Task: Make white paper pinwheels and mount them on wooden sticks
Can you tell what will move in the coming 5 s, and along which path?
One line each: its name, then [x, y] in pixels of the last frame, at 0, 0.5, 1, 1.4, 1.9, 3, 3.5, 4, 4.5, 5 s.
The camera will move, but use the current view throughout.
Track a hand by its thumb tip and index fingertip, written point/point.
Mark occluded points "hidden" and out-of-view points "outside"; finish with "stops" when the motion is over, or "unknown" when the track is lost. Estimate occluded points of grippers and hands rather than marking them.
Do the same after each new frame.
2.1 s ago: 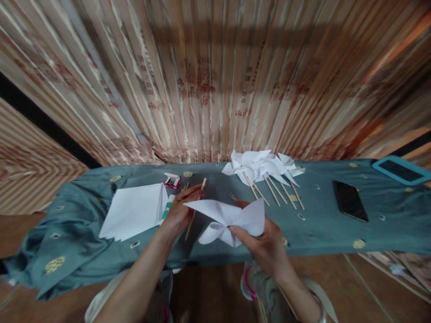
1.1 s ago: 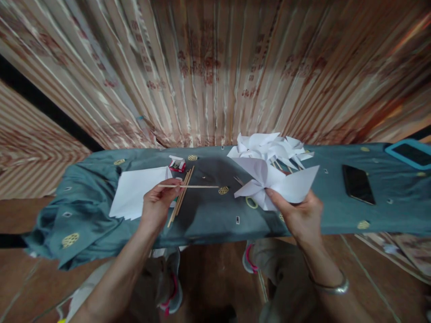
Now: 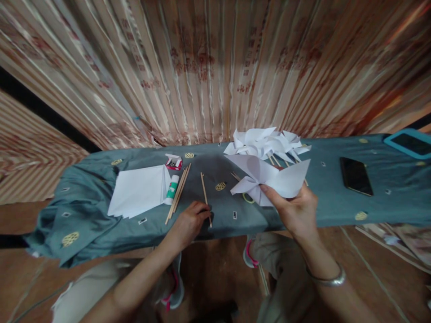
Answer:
white paper pinwheel: [261, 182] [263, 181] [264, 181] [230, 216] [223, 219] [226, 226] [223, 225] [218, 223] [209, 232] [209, 239]
wooden stick: [206, 199] [206, 199] [200, 200] [200, 192] [200, 210] [210, 212] [208, 212] [207, 212] [210, 216] [208, 216]
left hand: [203, 215]/[213, 217] [205, 187]/[201, 174] [202, 186]/[201, 179] [209, 187]/[207, 182] [213, 209]/[216, 211] [210, 216]/[213, 213] [210, 217]/[212, 213] [208, 217]/[216, 211] [212, 215]/[217, 215] [208, 218]/[216, 211]
right hand: [262, 185]/[272, 172] [265, 185]/[275, 173] [266, 186]/[275, 173] [241, 217]/[239, 196] [237, 219]/[235, 199] [250, 222]/[230, 201] [241, 220]/[228, 201] [237, 219]/[229, 196] [230, 224]/[219, 202] [232, 232]/[219, 207]

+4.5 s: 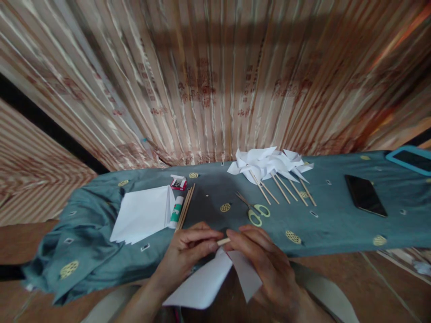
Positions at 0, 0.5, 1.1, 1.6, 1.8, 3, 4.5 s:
white paper pinwheel: [221, 265] [222, 274] [225, 269] [226, 271] [227, 270] [226, 264] [218, 233]
left hand: [222, 243]/[226, 242] [218, 247]/[226, 238] [221, 248]/[225, 244] [221, 251]/[224, 247] [220, 250]/[225, 247] [227, 249]/[228, 256] [217, 235]/[218, 241]
right hand: [241, 255]/[230, 232] [244, 265]/[231, 238] [246, 261]/[232, 237] [246, 265]/[232, 238] [246, 264]/[229, 237] [243, 261]/[230, 233] [219, 234]/[220, 227]

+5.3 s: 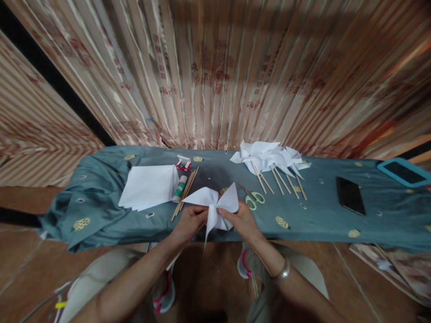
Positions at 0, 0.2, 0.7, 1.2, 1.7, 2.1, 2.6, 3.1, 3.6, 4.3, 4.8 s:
white paper pinwheel: [215, 206] [215, 208] [217, 204] [218, 202] [218, 201] [219, 200] [221, 202] [216, 209] [218, 203] [222, 198] [221, 202]
wooden stick: [179, 252] [179, 254] hidden hidden hidden hidden hidden hidden hidden hidden [210, 214]
left hand: [218, 210]/[217, 217] [217, 212]/[216, 223] [214, 209]/[217, 213] [215, 205]/[217, 214] [217, 207]/[214, 218] [217, 209]/[215, 218] [220, 211]/[219, 219] [216, 219]/[214, 231] [210, 215]/[218, 220] [216, 214]/[218, 215] [211, 216]/[205, 230]
right hand: [216, 210]/[217, 202] [216, 211]/[217, 202] [216, 208]/[217, 199] [215, 206]/[217, 203] [219, 204]/[221, 198] [220, 202]/[221, 194] [222, 206]/[223, 201] [217, 213]/[218, 209] [217, 208]/[218, 204] [222, 202]/[222, 198] [221, 206]/[221, 200]

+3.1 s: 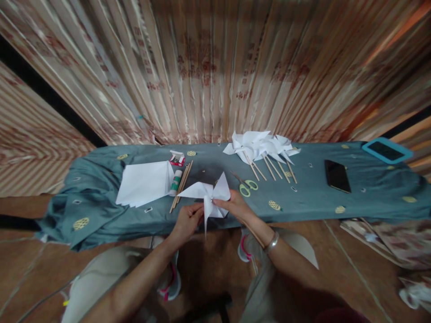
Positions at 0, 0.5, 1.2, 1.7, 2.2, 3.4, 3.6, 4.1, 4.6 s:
white paper pinwheel: [211, 198] [212, 193] [216, 187] [215, 191] [216, 188] [210, 168] [203, 163] [200, 153] [207, 149]
wooden stick: hidden hidden hidden [205, 203] [204, 202] [199, 197] [197, 192] [197, 184] [203, 178]
left hand: [211, 207]/[210, 218] [205, 204]/[213, 209] [210, 202]/[214, 204] [207, 205]/[202, 219] [205, 205]/[209, 211] [207, 183]/[206, 194] [203, 178]/[201, 183] [201, 167]/[200, 170] [208, 176]/[206, 174]
right hand: [212, 201]/[213, 199] [211, 197]/[213, 194] [216, 191]/[216, 187] [215, 195]/[215, 189] [213, 192]/[214, 189] [222, 171]/[220, 165] [227, 170]/[227, 169] [192, 206]/[193, 209] [199, 198]/[197, 203]

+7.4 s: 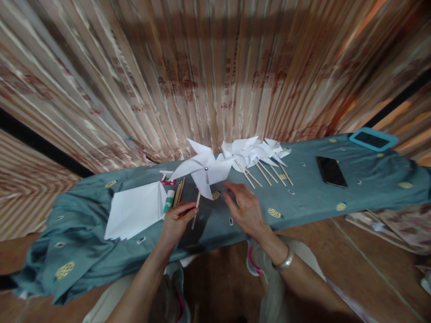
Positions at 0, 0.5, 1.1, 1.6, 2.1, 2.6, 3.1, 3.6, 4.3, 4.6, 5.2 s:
white paper pinwheel: [206, 168] [218, 177] [216, 175] [207, 171] [209, 172] [210, 173] [204, 169] [202, 155] [217, 144] [220, 150] [283, 129]
wooden stick: [199, 199] [205, 205] [204, 206] [197, 205] [199, 203] [200, 204] [198, 200] [202, 189] [230, 171] [233, 170] [284, 156]
left hand: [200, 209]/[198, 205] [203, 215]/[203, 212] [202, 215]/[202, 212] [198, 213]/[198, 207] [198, 213]/[198, 209] [198, 214]/[199, 210] [199, 210]/[197, 206] [205, 201]/[203, 194] [200, 201]/[197, 192] stops
right hand: [225, 194]/[219, 187] [246, 181]/[243, 158] [243, 190]/[232, 175] [240, 193]/[232, 197] [225, 211]/[212, 205] [244, 182]/[238, 169] [217, 232]/[208, 238] [200, 222]/[201, 225] [239, 186]/[239, 189] [244, 184]/[244, 187] [283, 176]/[285, 183]

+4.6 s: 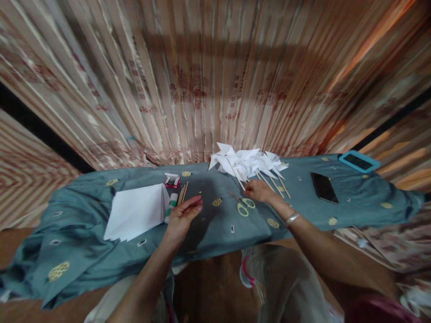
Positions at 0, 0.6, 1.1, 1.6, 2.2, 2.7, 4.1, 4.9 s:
white paper pinwheel: [227, 158] [285, 144] [289, 161] [283, 163] [280, 164] stops
wooden stick: [238, 179] [285, 169] [291, 181] [287, 181] [284, 183] stops
wooden stick: hidden hidden hidden hidden [180, 208] [179, 208] [202, 211] [221, 199]
left hand: [204, 206]/[201, 197] [206, 208]/[202, 199] [207, 210]/[204, 201] [193, 212]/[194, 204] [170, 215]/[174, 208] [171, 217]/[177, 209] [153, 225]/[155, 218] [139, 206]/[135, 205]
right hand: [246, 192]/[246, 195] [283, 188]/[284, 194] [289, 195]/[293, 198] [288, 193]/[294, 199] [229, 204]/[226, 205] [180, 209]/[189, 210] [205, 218]/[202, 217] [218, 200]/[218, 202]

